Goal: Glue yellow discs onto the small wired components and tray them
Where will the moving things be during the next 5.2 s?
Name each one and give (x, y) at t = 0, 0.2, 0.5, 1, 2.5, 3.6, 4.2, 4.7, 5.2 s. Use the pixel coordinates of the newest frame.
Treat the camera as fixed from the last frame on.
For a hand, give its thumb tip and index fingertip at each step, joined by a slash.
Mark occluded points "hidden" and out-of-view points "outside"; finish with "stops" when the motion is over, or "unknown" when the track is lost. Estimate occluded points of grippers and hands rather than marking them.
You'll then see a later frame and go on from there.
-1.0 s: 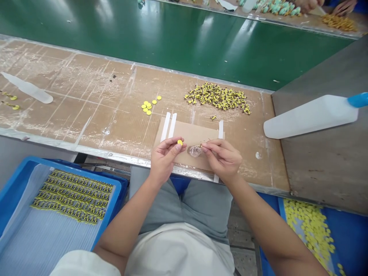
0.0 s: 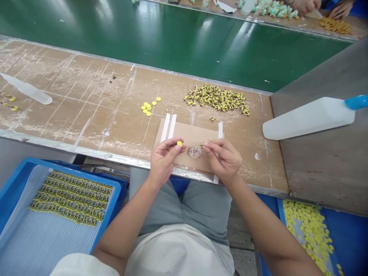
yellow disc: (179, 143) (179, 144) (179, 144) (179, 144) (200, 160) (199, 162) stops
small yellow and black component: (202, 146) (202, 146) (201, 147) (203, 146) (208, 160) (206, 161) stops
left hand: (181, 146)/(180, 140) (180, 147)/(180, 140) (180, 146)/(179, 140) (180, 147)/(179, 140) (200, 164)/(199, 153) (200, 166)/(198, 155) (200, 167)/(198, 156) stops
right hand: (207, 150)/(205, 145) (206, 150)/(203, 145) (205, 151)/(201, 146) (208, 149)/(208, 144) (212, 164)/(218, 156) (209, 165)/(215, 159) (208, 167)/(212, 159) (209, 166)/(209, 159) (209, 166)/(207, 160)

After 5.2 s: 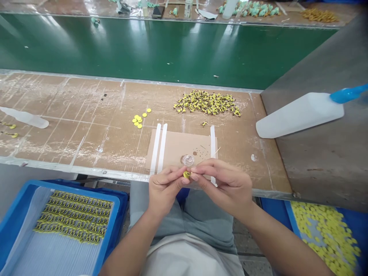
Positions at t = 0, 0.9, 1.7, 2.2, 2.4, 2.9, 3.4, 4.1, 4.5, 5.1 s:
yellow disc: (186, 175) (188, 177) (196, 186) (197, 195) (198, 195) (197, 191) (190, 177) (126, 214) (113, 217) (79, 263)
small yellow and black component: (190, 173) (192, 173) (197, 180) (198, 189) (198, 190) (197, 186) (193, 174) (128, 211) (115, 213) (80, 258)
left hand: (188, 180)/(185, 168) (190, 181)/(187, 170) (194, 187)/(195, 178) (195, 195)/(197, 190) (195, 195)/(197, 191) (194, 188)/(198, 187) (192, 189)/(185, 173) (131, 220)/(122, 211) (119, 220)/(107, 217) (82, 258)/(81, 259)
right hand: (197, 177)/(192, 173) (199, 177)/(192, 168) (202, 182)/(197, 174) (203, 187)/(198, 181) (203, 189)/(196, 182) (201, 184)/(195, 175) (197, 174)/(196, 165) (132, 209)/(136, 201) (121, 213)/(123, 205) (131, 212)/(133, 199)

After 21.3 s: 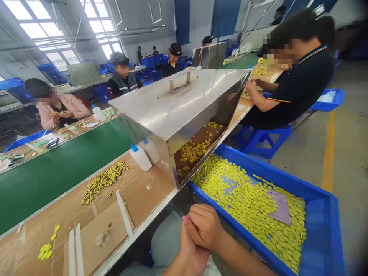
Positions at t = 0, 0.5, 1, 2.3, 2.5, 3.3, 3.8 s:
handful of yellow discs: hidden (131, 275) outside outside stops
yellow disc: hidden hidden hidden hidden hidden outside (70, 274)
right hand: (186, 217)/(193, 228) outside (125, 211)/(129, 210) (138, 191)/(143, 189) (137, 192)/(142, 190) (75, 267)/(76, 255) outside/(72, 268)

